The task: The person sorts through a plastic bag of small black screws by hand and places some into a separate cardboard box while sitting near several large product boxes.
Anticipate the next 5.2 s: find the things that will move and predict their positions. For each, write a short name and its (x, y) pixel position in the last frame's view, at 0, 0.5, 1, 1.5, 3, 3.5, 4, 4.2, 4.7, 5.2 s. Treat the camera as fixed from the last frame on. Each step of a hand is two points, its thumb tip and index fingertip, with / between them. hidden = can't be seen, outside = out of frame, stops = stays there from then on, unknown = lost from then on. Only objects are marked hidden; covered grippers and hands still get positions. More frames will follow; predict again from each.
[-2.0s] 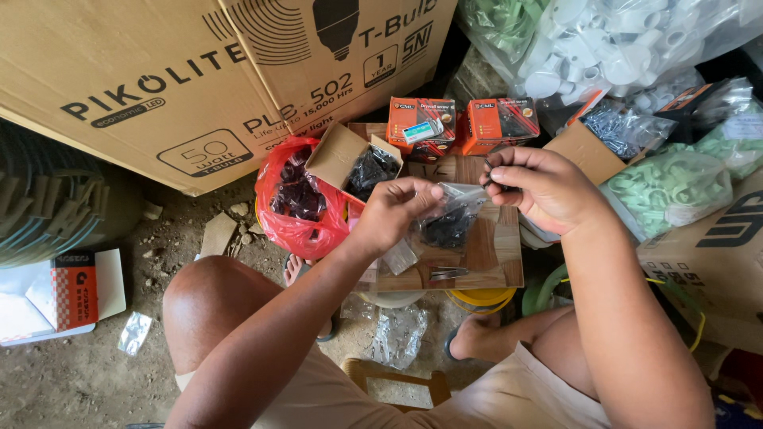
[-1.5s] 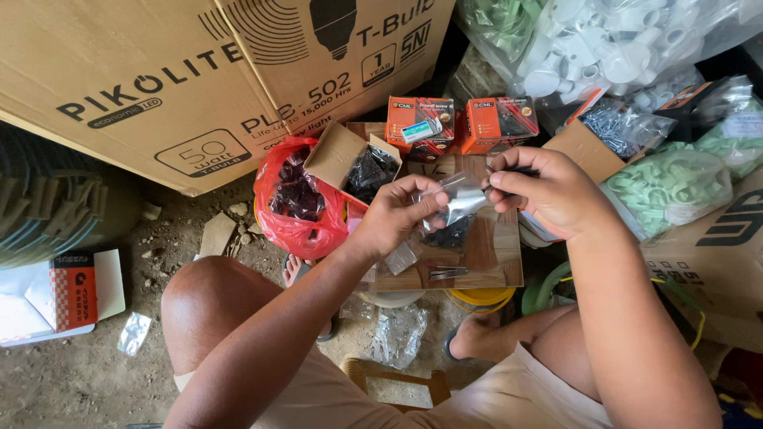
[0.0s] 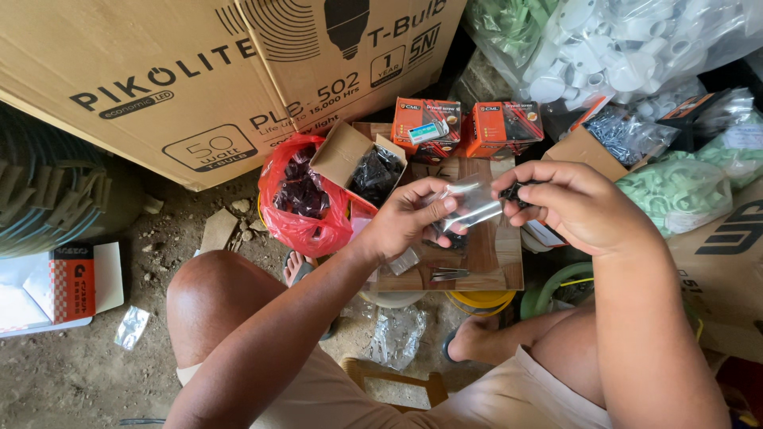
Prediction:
handful of black screws: (514, 193) (532, 189) (531, 195) (535, 191) (541, 193) (535, 194) (537, 187) (533, 190) (540, 195) (534, 193)
right hand: (521, 193)/(497, 188) (507, 193)/(498, 193) (504, 197)/(488, 193) (508, 192)/(495, 188) (510, 196)/(507, 198) (500, 198)/(510, 211) (506, 188)/(502, 192) (498, 193)/(492, 191) (508, 198)/(504, 198) (502, 196)/(497, 198)

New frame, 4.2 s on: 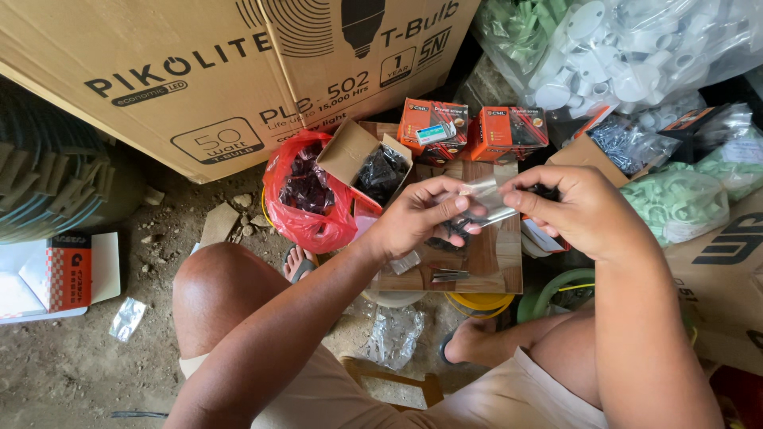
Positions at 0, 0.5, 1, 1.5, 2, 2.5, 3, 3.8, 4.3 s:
small clear plastic bag: (483, 204) (481, 203) (480, 207) (482, 203) (485, 206) (483, 200) (482, 200) (468, 213) (462, 211)
handful of black screws: (542, 193) (550, 198) (543, 196) (541, 191) (547, 187) (552, 184) (556, 190) (523, 207) (517, 202)
left hand: (464, 203)/(472, 197) (462, 200)/(471, 191) (467, 206)/(479, 197) (461, 200)/(472, 193) (465, 205)/(473, 197) (459, 200)/(471, 194) (459, 199)/(472, 193) (487, 255)/(464, 172) (468, 237)/(461, 216)
right hand: (508, 195)/(501, 193) (517, 200)/(514, 201) (511, 198)/(506, 201) (546, 187)/(514, 174) (517, 182)/(516, 191) (519, 174)/(501, 170) (522, 184)/(505, 174) (490, 208)/(485, 211) (505, 184)/(490, 189)

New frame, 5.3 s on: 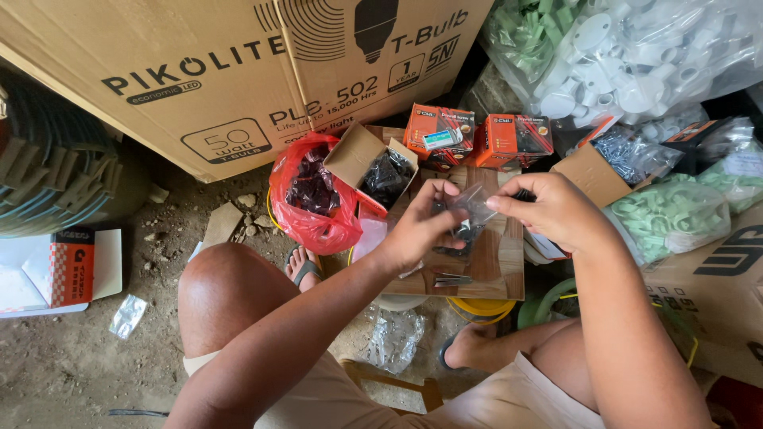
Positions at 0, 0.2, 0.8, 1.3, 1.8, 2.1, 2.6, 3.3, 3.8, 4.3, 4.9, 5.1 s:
handful of black screws: (522, 197) (516, 201) (530, 200) (520, 205) (524, 207) (526, 208) (531, 210) (532, 210) (520, 196) (510, 184) (514, 196) (511, 198)
left hand: (467, 212)/(459, 192) (480, 238)/(469, 195) (464, 224)/(453, 199) (468, 240)/(464, 215) (475, 242)/(469, 214) (473, 235)/(466, 213) (471, 236)/(467, 215) (473, 239)/(471, 218) (471, 234)/(469, 217) (466, 225)/(461, 205) (466, 232)/(462, 212) (467, 234)/(463, 213)
right hand: (496, 205)/(495, 203) (485, 213)/(488, 210) (500, 200)/(490, 195) (512, 191)/(491, 185) (504, 193)/(486, 180) (511, 193)/(510, 196) (505, 209)/(497, 205) (500, 207)/(489, 211) (514, 190)/(494, 195) (528, 173)/(495, 155) (508, 174)/(491, 176) (503, 179)/(490, 183)

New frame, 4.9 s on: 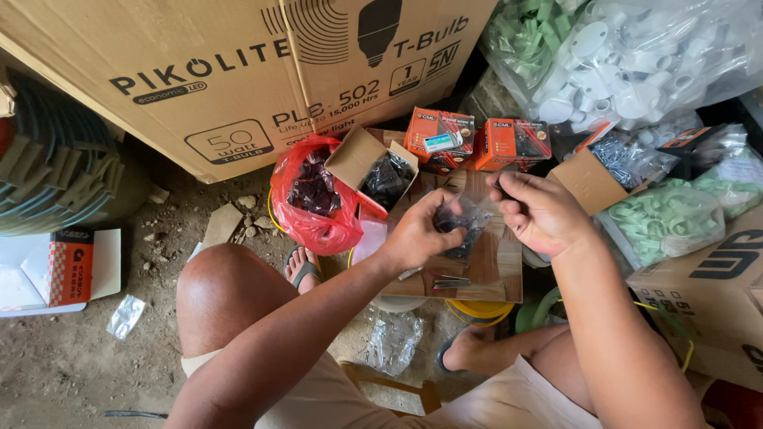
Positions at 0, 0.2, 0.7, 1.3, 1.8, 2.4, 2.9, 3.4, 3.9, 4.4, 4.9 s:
right hand: (507, 177)/(491, 179) (503, 182)/(489, 185) (504, 189)/(491, 188) (490, 197)/(486, 202) (502, 185)/(486, 198) (529, 171)/(495, 160) (516, 176)/(494, 162) (512, 174)/(499, 187) (502, 198)/(491, 196) (487, 208)/(478, 208) (525, 183)/(499, 167)

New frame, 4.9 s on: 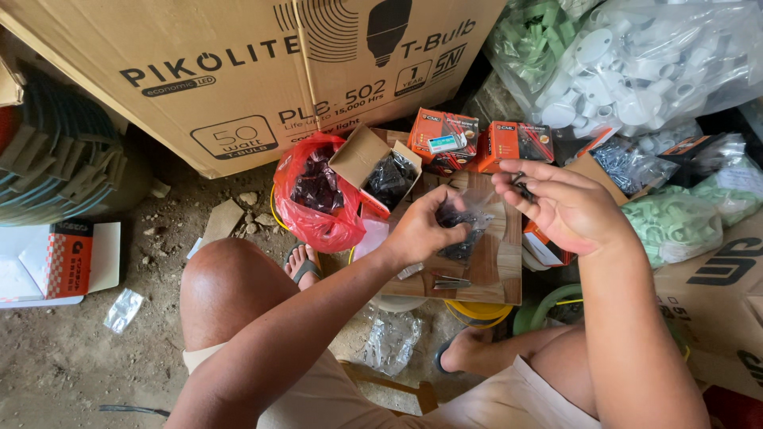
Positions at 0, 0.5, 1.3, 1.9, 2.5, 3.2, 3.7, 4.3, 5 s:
small clear plastic bag: (463, 216) (461, 215) (462, 214) (462, 214) (463, 217) (472, 226) (471, 224) (463, 216) (446, 183)
handful of black screws: (521, 188) (513, 197) (516, 188) (514, 187) (529, 200) (508, 216) (502, 214) hidden hidden
left hand: (468, 229)/(460, 212) (468, 228)/(463, 209) (467, 226)/(461, 207) (468, 227)/(462, 207) (470, 244)/(460, 219) (473, 256)/(470, 228) (473, 255)/(472, 226) (468, 237)/(466, 211) (458, 213)/(460, 183)
right hand: (530, 184)/(504, 167) (515, 184)/(496, 173) (533, 195)/(504, 159) (527, 193)/(501, 159) (519, 207)/(517, 202) (506, 226)/(488, 214) (506, 224)/(483, 208) (504, 173)/(499, 166) (442, 221)/(452, 216)

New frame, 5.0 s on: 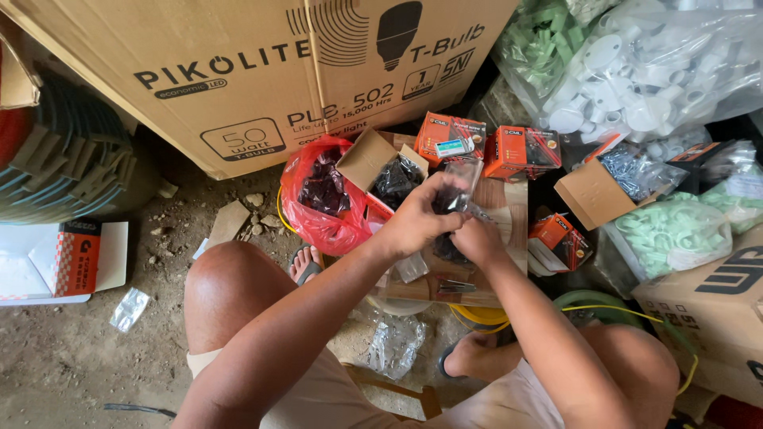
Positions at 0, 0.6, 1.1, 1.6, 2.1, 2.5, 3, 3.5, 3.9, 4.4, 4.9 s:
small clear plastic bag: (457, 188) (450, 190) (450, 197) (464, 209) (470, 208) (479, 204) (466, 221) (454, 207) (446, 203) stops
left hand: (468, 219)/(471, 188) (463, 220)/(462, 187) (463, 220)/(463, 192) (464, 231)/(469, 202) (456, 215)/(467, 179) (462, 193)/(463, 184) (454, 195)/(466, 202) (432, 180)/(441, 184) (433, 175)/(441, 180) stops
right hand: (450, 225)/(460, 220) (450, 230)/(449, 233) (485, 200)/(482, 204) (493, 195)/(489, 192) (493, 222)/(494, 215) (511, 218)/(513, 213) (477, 261)/(476, 218) (489, 206)/(488, 205) (428, 220)/(434, 224) (443, 235)/(444, 234) (465, 217)/(465, 208)

